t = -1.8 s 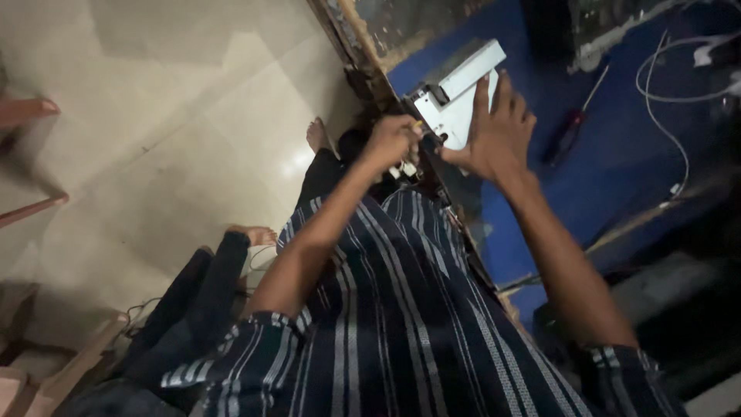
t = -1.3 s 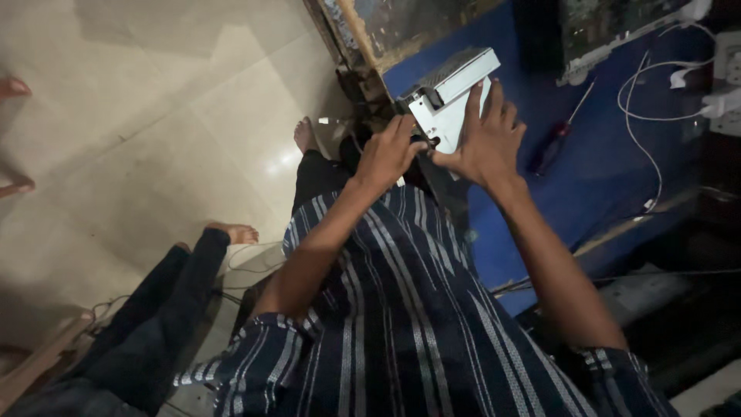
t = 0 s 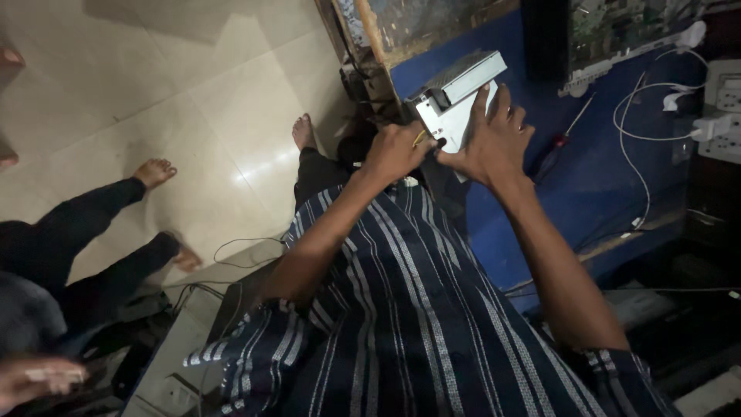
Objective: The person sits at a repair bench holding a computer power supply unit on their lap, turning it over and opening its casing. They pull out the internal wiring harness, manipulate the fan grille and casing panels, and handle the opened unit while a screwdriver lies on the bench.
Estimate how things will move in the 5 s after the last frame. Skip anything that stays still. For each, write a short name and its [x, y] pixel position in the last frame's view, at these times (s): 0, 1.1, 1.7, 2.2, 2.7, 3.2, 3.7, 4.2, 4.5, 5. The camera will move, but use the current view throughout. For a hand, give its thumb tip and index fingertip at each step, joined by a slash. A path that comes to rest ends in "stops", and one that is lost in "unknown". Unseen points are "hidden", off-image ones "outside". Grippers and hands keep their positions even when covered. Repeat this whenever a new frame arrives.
grey metal computer power supply unit: [459, 105] [455, 101] [460, 104] [458, 106] [458, 108] [455, 109] [449, 106] [446, 108] [440, 104] [439, 118]
left hand: [437, 135]/[427, 129] [431, 131]/[419, 135] [429, 135]/[430, 138] [424, 119]/[412, 76] [426, 130]/[423, 83] [421, 128]/[418, 91] [415, 123]/[412, 97] [412, 108]/[406, 100] [409, 101]/[410, 78] [488, 73]/[445, 35]
right hand: [439, 158]/[489, 84] [433, 152]/[488, 79] [436, 160]/[491, 84] [441, 160]/[491, 87] [427, 159]/[478, 87] [426, 156]/[472, 86] [417, 151]/[467, 79] [418, 154]/[465, 86] [418, 153]/[463, 81] [408, 157]/[442, 105]

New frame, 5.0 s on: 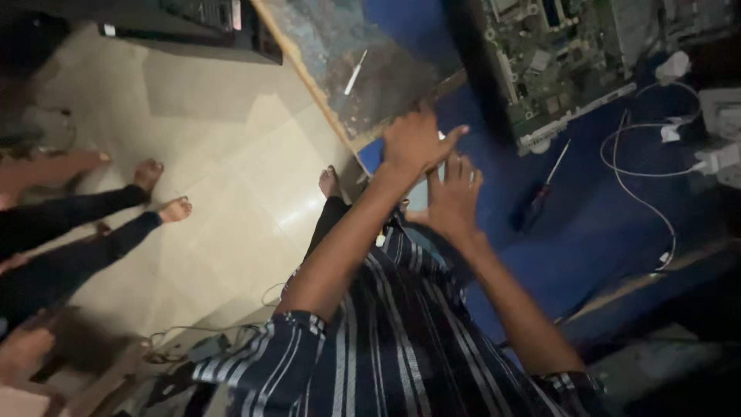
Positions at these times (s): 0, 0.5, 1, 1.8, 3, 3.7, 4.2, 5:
grey metal computer power supply unit: [426, 174] [408, 183] [405, 165] [421, 179] [418, 189] [406, 186] [405, 188] [412, 191]
left hand: [464, 130]/[421, 100] [432, 132]/[398, 113] [370, 121]/[366, 122] [386, 173]/[431, 160] [378, 194]/[419, 168] [372, 163]/[380, 152] [368, 172]/[380, 157] [367, 178]/[378, 162]
right hand: [403, 212]/[429, 161] [386, 216]/[412, 158] [396, 210]/[429, 140] [416, 197]/[438, 156] [415, 214]/[444, 196] [407, 224]/[432, 180] [403, 233]/[429, 171] [408, 238]/[433, 177]

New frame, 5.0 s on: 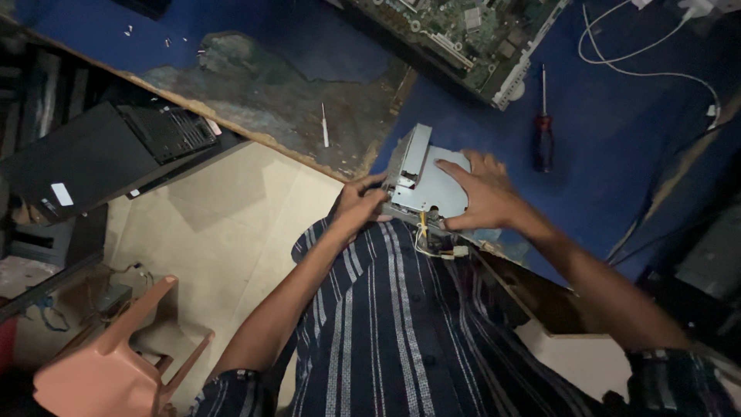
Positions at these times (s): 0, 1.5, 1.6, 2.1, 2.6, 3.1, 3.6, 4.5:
grey metal computer power supply unit: [428, 184] [429, 183] [428, 182] [420, 171] [417, 166] [414, 167] [427, 167] [452, 186]
left hand: [384, 195]/[386, 175] [418, 203]/[391, 159] [420, 203]/[388, 157] [416, 193]/[382, 155] [417, 188]/[381, 154] [400, 186]/[378, 158] [404, 151]/[381, 153] [357, 173]/[356, 166]
right hand: [447, 228]/[440, 163] [444, 225]/[457, 159] [439, 222]/[451, 157] [430, 209]/[436, 149] [432, 198]/[430, 140] [428, 200]/[426, 141] [449, 209]/[445, 149] [445, 217]/[445, 187]

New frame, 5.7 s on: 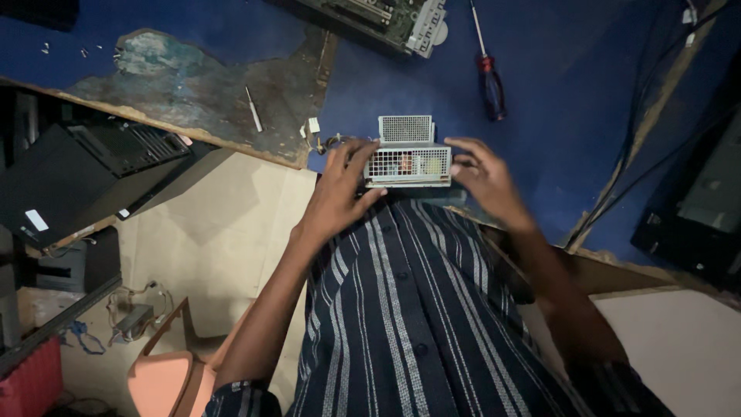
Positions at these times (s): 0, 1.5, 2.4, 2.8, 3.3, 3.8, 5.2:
left hand: [382, 193]/[376, 142] [374, 197]/[372, 151] [380, 192]/[358, 142] [382, 190]/[356, 139] [381, 190]/[355, 148] [382, 189]/[354, 148] [373, 185]/[362, 148]
right hand: [446, 173]/[444, 142] [431, 197]/[436, 150] [432, 190]/[450, 146] [432, 186]/[452, 140] [433, 185]/[449, 147] [433, 176]/[452, 140] [446, 171]/[448, 132]

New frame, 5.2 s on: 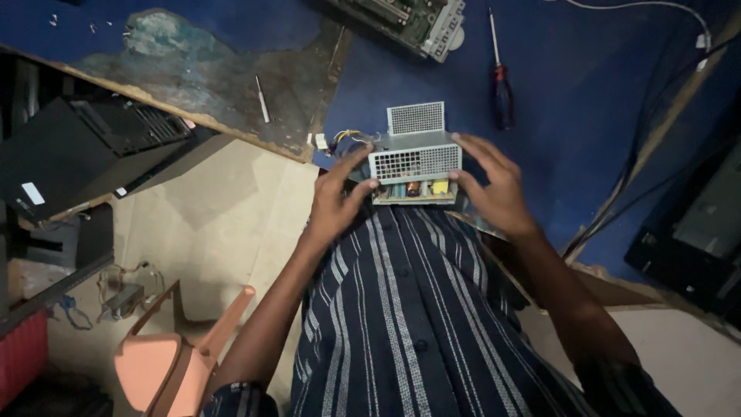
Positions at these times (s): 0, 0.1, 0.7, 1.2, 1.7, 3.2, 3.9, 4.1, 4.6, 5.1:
left hand: [376, 184]/[368, 147] [381, 200]/[373, 154] [380, 204]/[375, 161] [382, 196]/[375, 152] [384, 192]/[374, 149] [390, 188]/[371, 137] [390, 181]/[359, 130] [391, 175]/[362, 126] [394, 177]/[366, 125] [388, 183]/[366, 132]
right hand: [449, 176]/[455, 137] [449, 183]/[454, 146] [441, 208]/[452, 160] [443, 197]/[454, 155] [441, 194]/[452, 151] [437, 185]/[471, 134] [431, 177]/[434, 138] [414, 166]/[408, 136] [417, 170]/[410, 141] [414, 175]/[407, 146]

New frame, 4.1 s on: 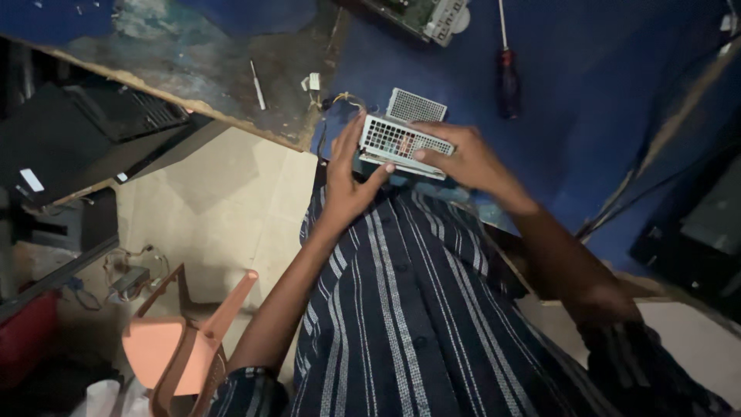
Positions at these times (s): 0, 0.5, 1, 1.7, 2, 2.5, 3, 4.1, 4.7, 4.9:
left hand: [391, 165]/[361, 114] [394, 167]/[365, 113] [388, 173]/[366, 120] [391, 167]/[361, 123] [388, 167]/[361, 123] [390, 166]/[360, 123] [390, 167]/[362, 124] [387, 167]/[360, 132] [385, 171]/[363, 119] [382, 171]/[363, 120]
right hand: [415, 155]/[410, 124] [418, 160]/[411, 129] [415, 165]/[408, 135] [443, 166]/[443, 142] [432, 178]/[439, 145] [425, 181]/[441, 138] [431, 185]/[454, 143] [430, 182]/[452, 148] [424, 182]/[451, 147] [422, 183]/[445, 145]

